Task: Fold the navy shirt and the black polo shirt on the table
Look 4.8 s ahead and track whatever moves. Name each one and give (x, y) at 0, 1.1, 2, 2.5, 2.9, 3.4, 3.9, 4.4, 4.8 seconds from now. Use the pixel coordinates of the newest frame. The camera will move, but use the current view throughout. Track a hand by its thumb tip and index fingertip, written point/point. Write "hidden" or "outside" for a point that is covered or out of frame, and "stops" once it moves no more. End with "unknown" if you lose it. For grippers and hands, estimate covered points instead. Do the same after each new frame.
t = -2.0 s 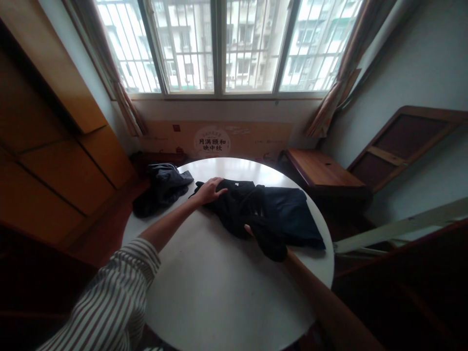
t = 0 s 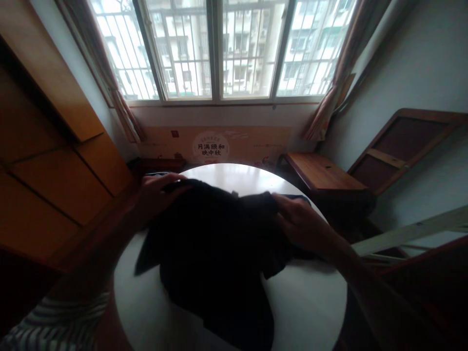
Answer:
black polo shirt: (216, 253) (221, 247) (228, 261) (233, 259) (233, 261) (234, 254) (235, 258) (227, 256) (227, 250)
left hand: (188, 184)/(187, 180) (181, 229)/(181, 222) (224, 205)/(222, 197) (223, 205)/(221, 196) (220, 203)/(218, 197) (218, 203)/(218, 194) (217, 202)/(218, 194) (189, 185)/(193, 179) outside/(223, 321)
right hand: (269, 209)/(261, 201) (262, 286)/(250, 264) (266, 205)/(265, 202) (302, 213)/(300, 215) (256, 189)/(256, 191) (237, 182)/(239, 178) (246, 252)/(239, 239) (302, 314)/(305, 278) (277, 322)/(266, 311)

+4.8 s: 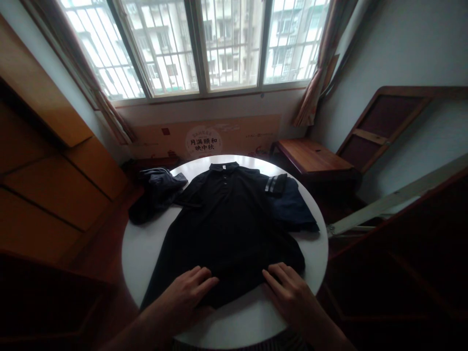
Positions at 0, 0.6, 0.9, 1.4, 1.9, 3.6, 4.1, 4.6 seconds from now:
black polo shirt: (227, 236) (229, 226) (229, 227) (232, 242) (232, 242) hidden (230, 232) (227, 232)
left hand: (213, 312)/(223, 288) (197, 278)/(209, 262) (177, 274)/(196, 265) (217, 207)/(217, 210) (221, 179)/(218, 174) (221, 177)/(218, 172) (217, 182)/(218, 179) (185, 192)/(192, 189)
right hand: (269, 282)/(259, 276) (262, 285)/(252, 283) (299, 281)/(283, 274) (252, 206)/(252, 209) unknown

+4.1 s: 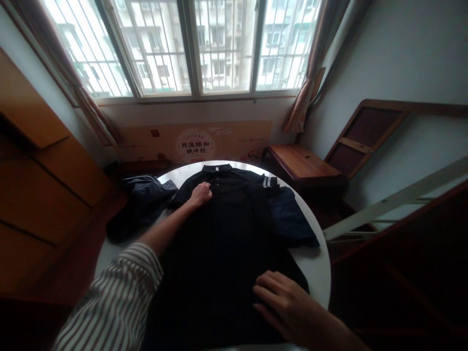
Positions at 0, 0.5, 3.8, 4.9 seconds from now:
black polo shirt: (225, 252) (222, 253) (228, 241) hidden
left hand: (209, 191)/(211, 186) (174, 203)/(182, 198) (168, 172)/(164, 160) unknown
right hand: (259, 304)/(253, 300) (229, 328)/(220, 298) (177, 289)/(172, 260) outside

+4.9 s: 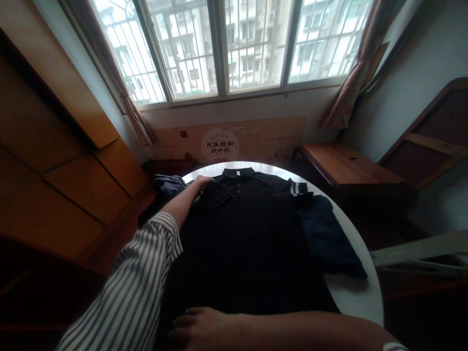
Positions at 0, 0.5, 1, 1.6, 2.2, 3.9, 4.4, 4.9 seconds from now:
right hand: outside (219, 193)/(225, 190) (202, 194)/(202, 187) (185, 251)/(186, 226) (237, 195)/(237, 201) unknown

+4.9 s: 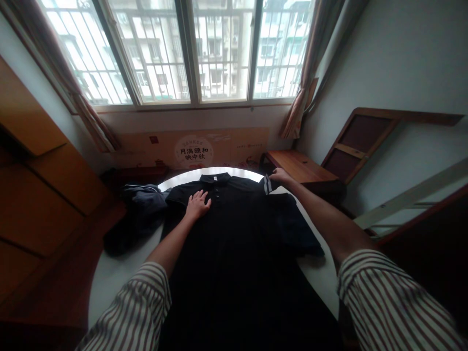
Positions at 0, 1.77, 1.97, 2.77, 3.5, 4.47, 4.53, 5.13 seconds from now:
right hand: (268, 180)/(270, 177) (205, 324)/(191, 298) (205, 326)/(191, 298) (205, 344)/(188, 302) unknown

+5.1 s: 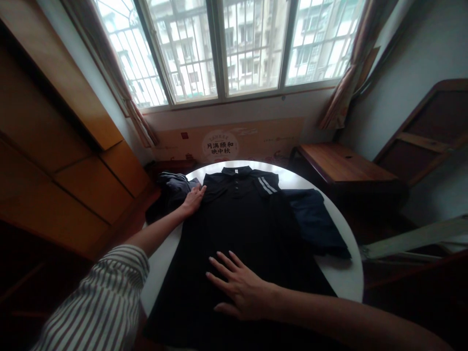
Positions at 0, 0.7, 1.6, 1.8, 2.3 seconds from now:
black polo shirt: (238, 244) (236, 252) stops
left hand: (196, 198)/(205, 187) (187, 259)/(193, 251) (142, 320)/(161, 312) (140, 318)/(160, 310) (139, 318)/(157, 308)
right hand: (218, 319)/(206, 278) outside/(317, 323) (268, 347)/(256, 320) (285, 342)/(263, 321) (311, 349)/(285, 336)

